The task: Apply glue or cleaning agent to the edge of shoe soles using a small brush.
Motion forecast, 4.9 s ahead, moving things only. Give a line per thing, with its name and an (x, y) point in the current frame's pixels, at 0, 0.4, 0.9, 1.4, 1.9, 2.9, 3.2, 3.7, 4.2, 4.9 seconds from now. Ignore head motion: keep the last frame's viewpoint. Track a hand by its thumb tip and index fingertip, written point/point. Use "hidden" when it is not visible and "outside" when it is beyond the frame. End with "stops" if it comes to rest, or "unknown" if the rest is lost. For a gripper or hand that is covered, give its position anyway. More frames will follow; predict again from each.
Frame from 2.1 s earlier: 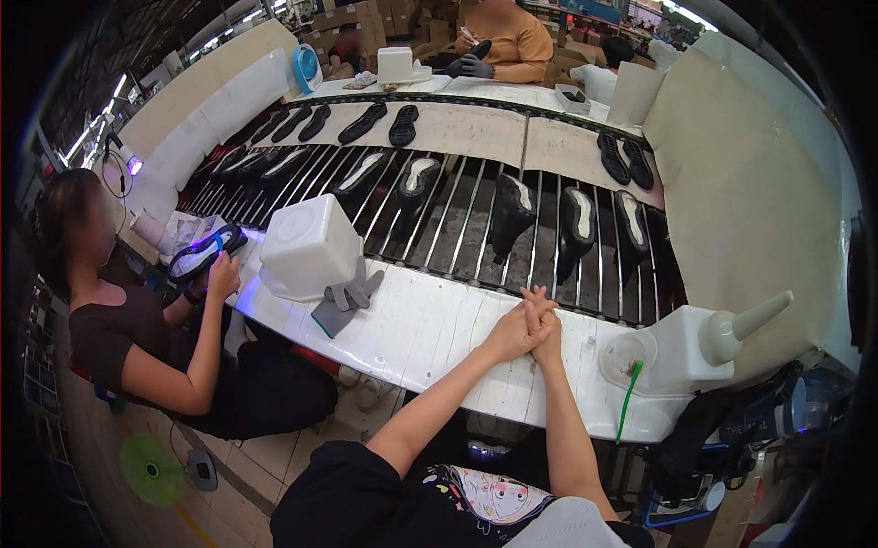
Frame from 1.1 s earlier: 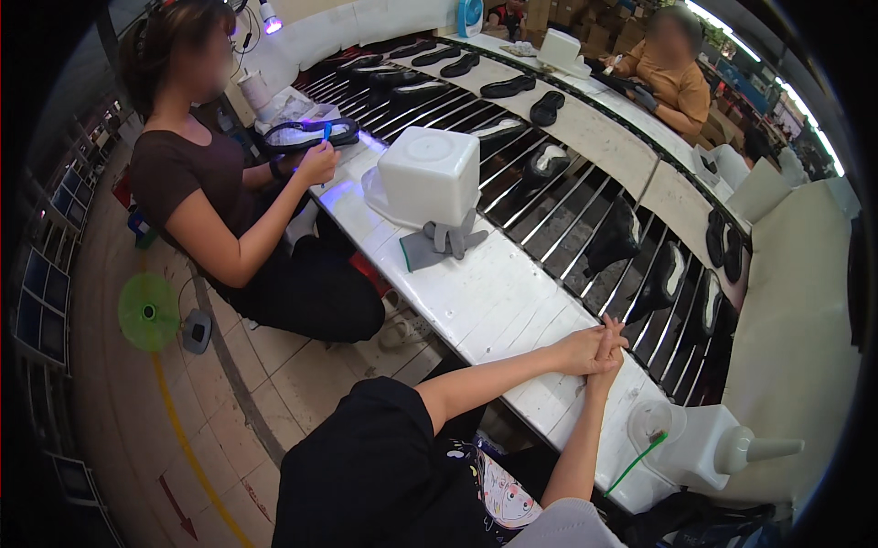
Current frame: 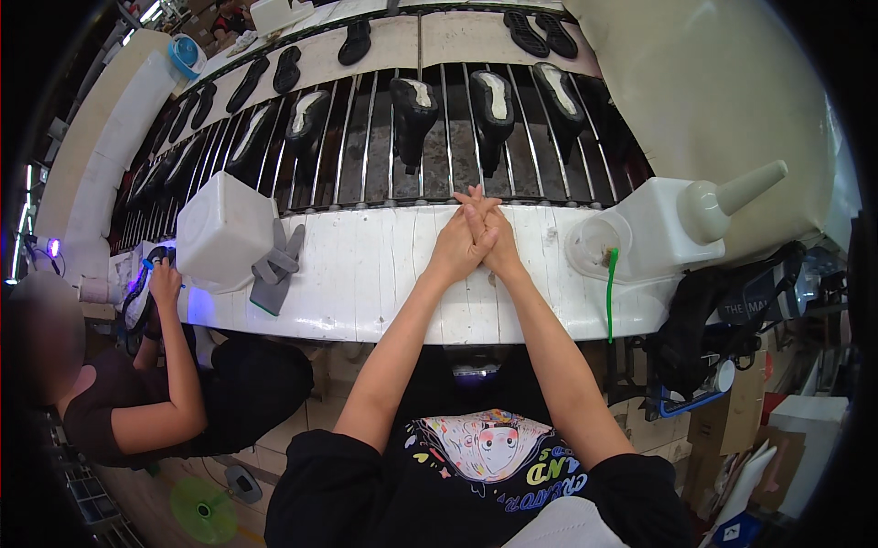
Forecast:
left hand: (501, 230)/(493, 201) (470, 212)/(461, 198) (470, 210)/(467, 205) (471, 211)/(464, 209) (453, 200)/(447, 201) (431, 203)/(428, 209) (439, 204)/(435, 207) (447, 204)/(445, 206) (451, 203)/(447, 208) (433, 440)/(535, 380)

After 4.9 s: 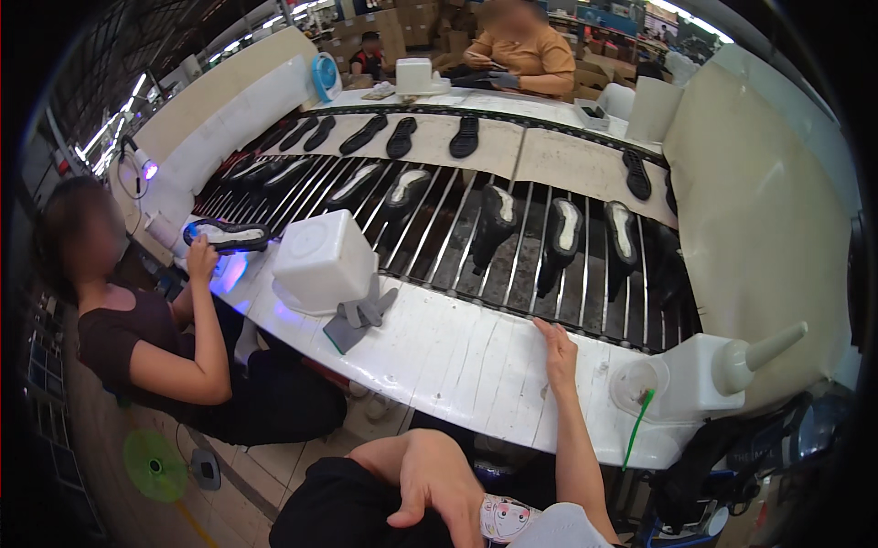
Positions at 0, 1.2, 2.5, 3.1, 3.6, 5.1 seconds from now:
left hand: (474, 496)/(560, 476) (569, 360)/(573, 357) (580, 300)/(590, 315) (560, 288)/(580, 316) (564, 281)/(585, 311) (579, 290)/(592, 298)
right hand: (549, 328)/(536, 322) (571, 354)/(579, 333) (567, 290)/(545, 286) (559, 286)/(542, 280) (565, 286)/(546, 279) (597, 290)/(552, 283)

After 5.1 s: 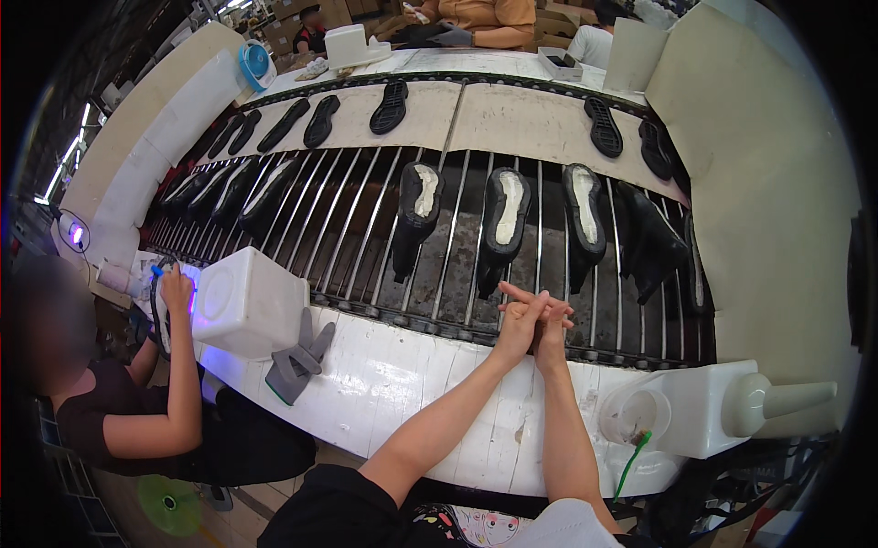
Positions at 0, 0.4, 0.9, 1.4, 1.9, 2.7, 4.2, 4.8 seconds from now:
left hand: (545, 302)/(563, 305) (550, 297)/(565, 305) (544, 292)/(566, 313) (546, 295)/(562, 304) (550, 292)/(568, 315) (552, 292)/(573, 312) (557, 293)/(575, 316) (566, 301)/(577, 287)
right hand: (568, 302)/(510, 289) (578, 293)/(516, 288) (560, 289)/(509, 288) (560, 290)/(511, 289) (568, 287)/(516, 286) (569, 290)/(522, 288) (576, 291)/(524, 290) (579, 300)/(569, 265)

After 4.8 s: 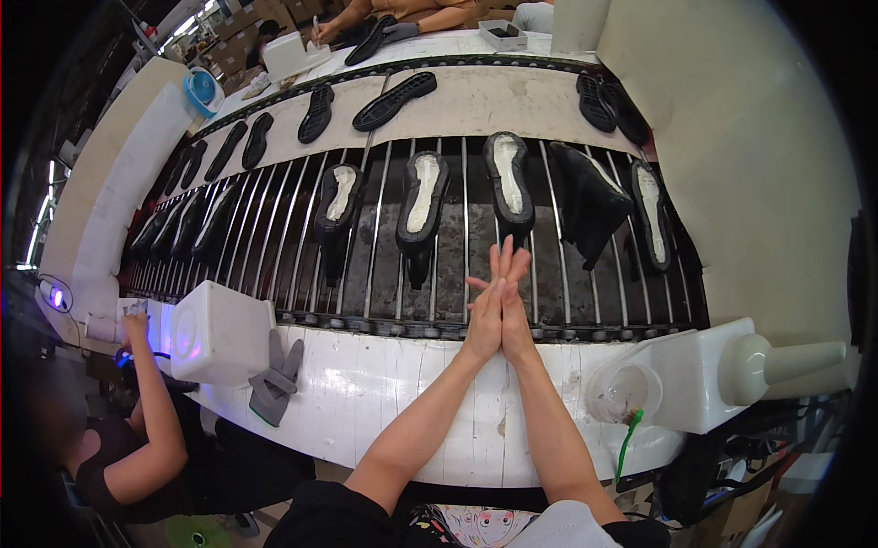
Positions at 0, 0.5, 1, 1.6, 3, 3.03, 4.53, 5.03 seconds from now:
black boot with white underside: (421, 207) (421, 207) (412, 207) (397, 241) (409, 493) (408, 492) (483, 488) (491, 489)
green toothbrush: (626, 443) (626, 443) (626, 443) (626, 443) (644, 399) (641, 400) (521, 521) (527, 516)
left hand: (504, 282)/(517, 264) (369, 159)/(367, 153) (379, 138)/(412, 161) (348, 190)/(389, 178) (458, 520)/(417, 487) (459, 517)/(418, 484) (513, 522)/(443, 513) (515, 521)/(455, 515)
right hand: (513, 280)/(506, 242) (520, 273)/(514, 238) (511, 272)/(497, 244) (442, 333)/(466, 259) (645, 436)/(653, 428) (646, 435)/(653, 427) (523, 547)/(525, 537) (529, 540)/(533, 534)

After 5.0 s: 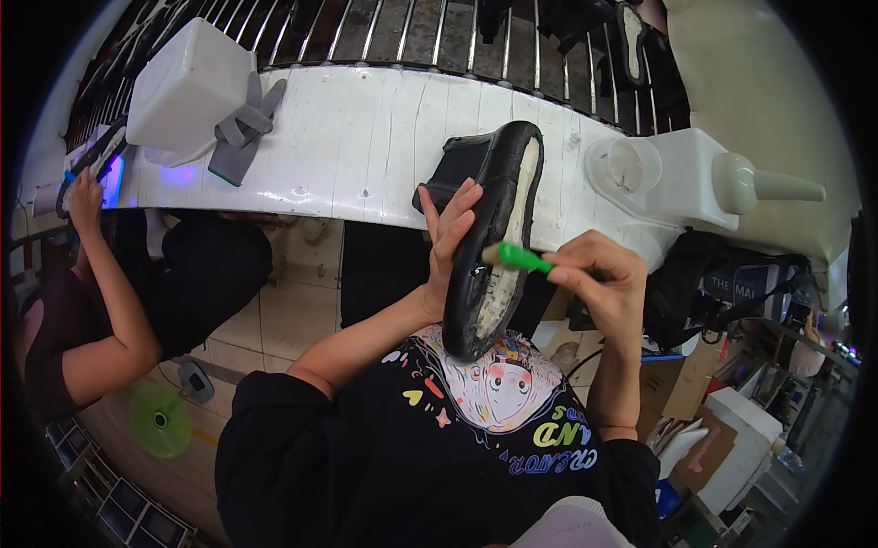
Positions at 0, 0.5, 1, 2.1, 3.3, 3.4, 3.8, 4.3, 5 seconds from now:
black boot with white underside: (487, 233) (494, 231) (491, 233) (482, 228) (523, 170) (522, 158) (510, 138) (469, 158) (490, 212)
green toothbrush: (532, 262) (559, 149) (556, 144) (537, 270) (583, 156) (571, 165) (582, 184) (625, 178) (644, 169)
left hand: (520, 265)/(471, 218) (526, 268)/(480, 219) (524, 270)/(472, 230) (521, 255)/(462, 192) (484, 224)/(537, 165) (483, 206)/(537, 153) (463, 181)/(521, 133) (434, 154)/(451, 140) (462, 160)/(495, 176)
right hand: (552, 268)/(555, 261) (571, 169)/(573, 172) (569, 169)/(574, 174) (552, 284)/(557, 280) (618, 176)/(636, 160) (616, 180)/(626, 167) (632, 170)/(637, 155) (629, 199)/(636, 201) (643, 194)/(634, 181)

